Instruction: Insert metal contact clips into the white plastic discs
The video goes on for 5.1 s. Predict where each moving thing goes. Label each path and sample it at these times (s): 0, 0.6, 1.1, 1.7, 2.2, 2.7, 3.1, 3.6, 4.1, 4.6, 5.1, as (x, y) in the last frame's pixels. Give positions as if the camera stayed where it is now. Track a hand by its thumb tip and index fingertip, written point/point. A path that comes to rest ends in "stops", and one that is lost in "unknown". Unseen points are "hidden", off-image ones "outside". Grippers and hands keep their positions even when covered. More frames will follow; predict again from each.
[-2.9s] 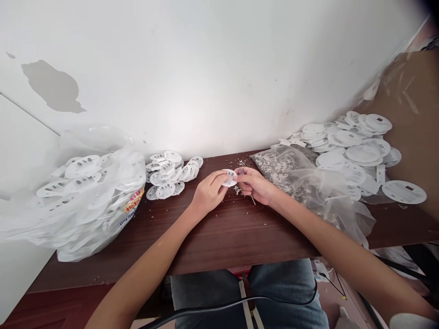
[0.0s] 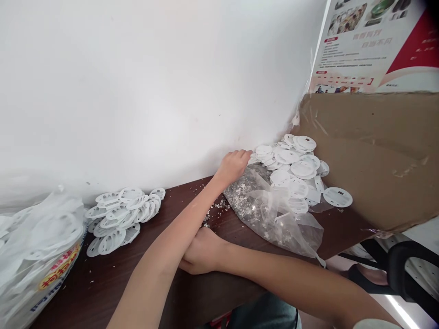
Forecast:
white plastic disc: (251, 157) (179, 200) (179, 208) (186, 216) (190, 219) (193, 222) (193, 224) (193, 227) (190, 227) (189, 227) (183, 223)
purple-handled screwdriver: hidden (177, 258) (220, 184) hidden hidden (212, 193) (201, 215) (200, 218) (201, 208) (197, 212) (195, 213)
left hand: (245, 158)/(251, 153) (180, 201)/(177, 195) (178, 207)/(173, 202) (185, 211)/(189, 204) (192, 218)/(187, 203) (194, 221)/(189, 213) (195, 221)/(181, 197) (195, 228)/(183, 198) (191, 224)/(182, 199) (184, 219)/(186, 202) (186, 218)/(188, 215)
right hand: (176, 256)/(180, 252) (176, 260)/(184, 255) (216, 184)/(216, 183) (218, 191)/(218, 193) (219, 193)/(218, 194) (202, 200)/(203, 201) (194, 217)/(191, 219) (194, 220)/(190, 224) (189, 213)/(191, 213) (185, 217)/(190, 219) (182, 214)/(187, 213)

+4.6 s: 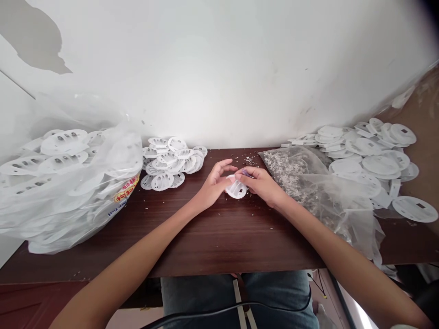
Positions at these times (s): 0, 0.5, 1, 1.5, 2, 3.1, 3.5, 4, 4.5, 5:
white plastic disc: (236, 186) (231, 180) (233, 181) (233, 178) (235, 181) (254, 197) stops
purple-handled screwdriver: (247, 175) (248, 174) (248, 174) (250, 173) (250, 173) (287, 167) (286, 170) (284, 171) stops
left hand: (235, 177)/(233, 162) (234, 177)/(234, 176) (233, 176)/(232, 176) (229, 170)/(230, 172) (227, 172)/(236, 166) (250, 193)/(254, 190) stops
right hand: (235, 175)/(236, 180) (237, 171)/(236, 172) (237, 170)/(235, 173) (239, 170)/(237, 172) (237, 170)/(234, 171) (314, 135)/(283, 169) (307, 137)/(283, 173) (301, 139)/(279, 174) (305, 139)/(282, 175) (301, 144)/(289, 179)

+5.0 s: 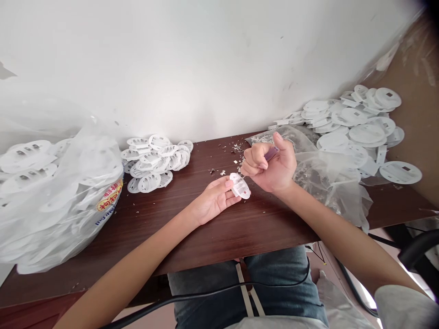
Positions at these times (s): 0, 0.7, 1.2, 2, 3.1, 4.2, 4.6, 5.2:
white plastic disc: (240, 186) (240, 186) (241, 188) (240, 187) (223, 173) (237, 185) stops
purple-handled screwdriver: (266, 158) (267, 159) (264, 162) (263, 163) (257, 151) (260, 164) (260, 164) (255, 168)
left hand: (234, 181)/(241, 178) (234, 181)/(240, 179) (236, 184)/(240, 181) (235, 183)/(239, 181) (215, 170)/(221, 159) (232, 177)/(237, 177) stops
right hand: (278, 124)/(272, 163) (278, 123)/(272, 163) (268, 129)/(266, 168) (271, 129)/(268, 166) (243, 142)/(255, 164) (270, 137)/(262, 170) (270, 136)/(262, 171) (261, 142)/(258, 176)

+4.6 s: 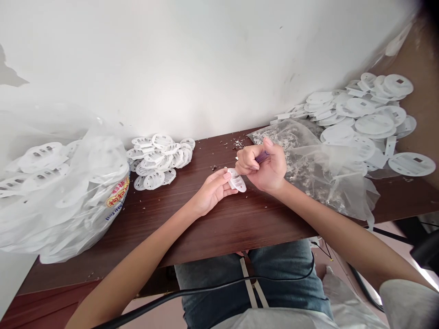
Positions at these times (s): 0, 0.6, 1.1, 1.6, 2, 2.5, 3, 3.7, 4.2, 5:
white plastic disc: (237, 181) (237, 182) (235, 179) (222, 163) (222, 169) (224, 171) (224, 171) (211, 156) (211, 158) (214, 160)
purple-handled screwdriver: (259, 159) (254, 163) (258, 160) (240, 152) (244, 156) (242, 158) (242, 157) (225, 168) stops
left hand: (231, 173)/(237, 174) (232, 174)/(237, 175) (228, 173)/(237, 170) (215, 168)/(216, 152) (219, 175)/(219, 165) (219, 176)/(222, 172) (217, 176)/(222, 170) (218, 164)/(217, 162) (219, 165)/(217, 160) (221, 169)/(221, 165)
right hand: (267, 130)/(261, 165) (258, 136)/(257, 170) (268, 134)/(258, 170) (227, 155)/(230, 148) (227, 160)/(230, 153) (227, 162)/(231, 157) (228, 164)/(231, 160) (223, 169)/(227, 176) (224, 170)/(223, 174) (230, 173)/(223, 172)

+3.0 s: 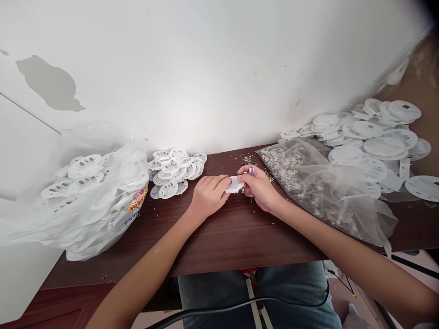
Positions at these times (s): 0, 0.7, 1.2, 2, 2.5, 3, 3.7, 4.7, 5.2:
white plastic disc: (234, 185) (223, 170) (223, 172) (226, 174) (217, 168) (215, 167) (221, 172) (236, 188) (236, 189)
purple-handled screwdriver: (251, 173) (235, 182) (233, 183) (232, 183) (263, 151) (276, 169) (269, 165) (250, 176) (251, 184)
left hand: (227, 188)/(232, 184) (229, 178)/(228, 175) (230, 179)/(228, 174) (231, 183)/(232, 179) (224, 171)/(220, 167) (220, 172)/(214, 168) (228, 180)/(219, 168) (233, 192)/(238, 191) (232, 191)/(237, 191)
right hand: (238, 178)/(242, 174) (233, 183)/(236, 189) (234, 183)/(233, 187) (240, 186)/(233, 185) (263, 144)/(266, 160) (273, 178)/(279, 177) (264, 169)/(266, 171) (235, 182)/(236, 180) (233, 183)/(238, 182)

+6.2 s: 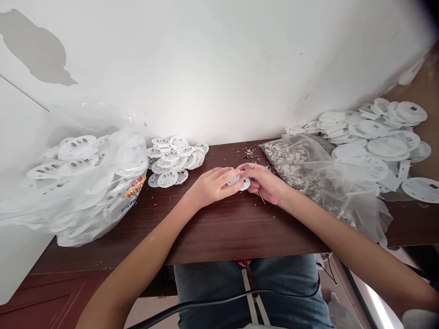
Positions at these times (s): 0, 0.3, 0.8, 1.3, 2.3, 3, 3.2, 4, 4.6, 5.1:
white plastic disc: (239, 181) (241, 183) (241, 184) (239, 182) (249, 200) stops
purple-handled screwdriver: (256, 186) (256, 186) (256, 188) (256, 189) (265, 167) (259, 171) stops
left hand: (235, 184)/(241, 183) (231, 183)/(241, 181) (233, 182)/(236, 184) (230, 180)/(239, 175) (243, 198)/(243, 200) stops
right hand: (239, 175)/(239, 172) (237, 171)/(240, 175) (235, 172)/(240, 174) (237, 173)/(240, 174) (269, 144)/(268, 169) (265, 145)/(259, 169) (262, 149)/(261, 172) (267, 149)/(268, 172) (261, 151)/(264, 173) (262, 150)/(265, 172)

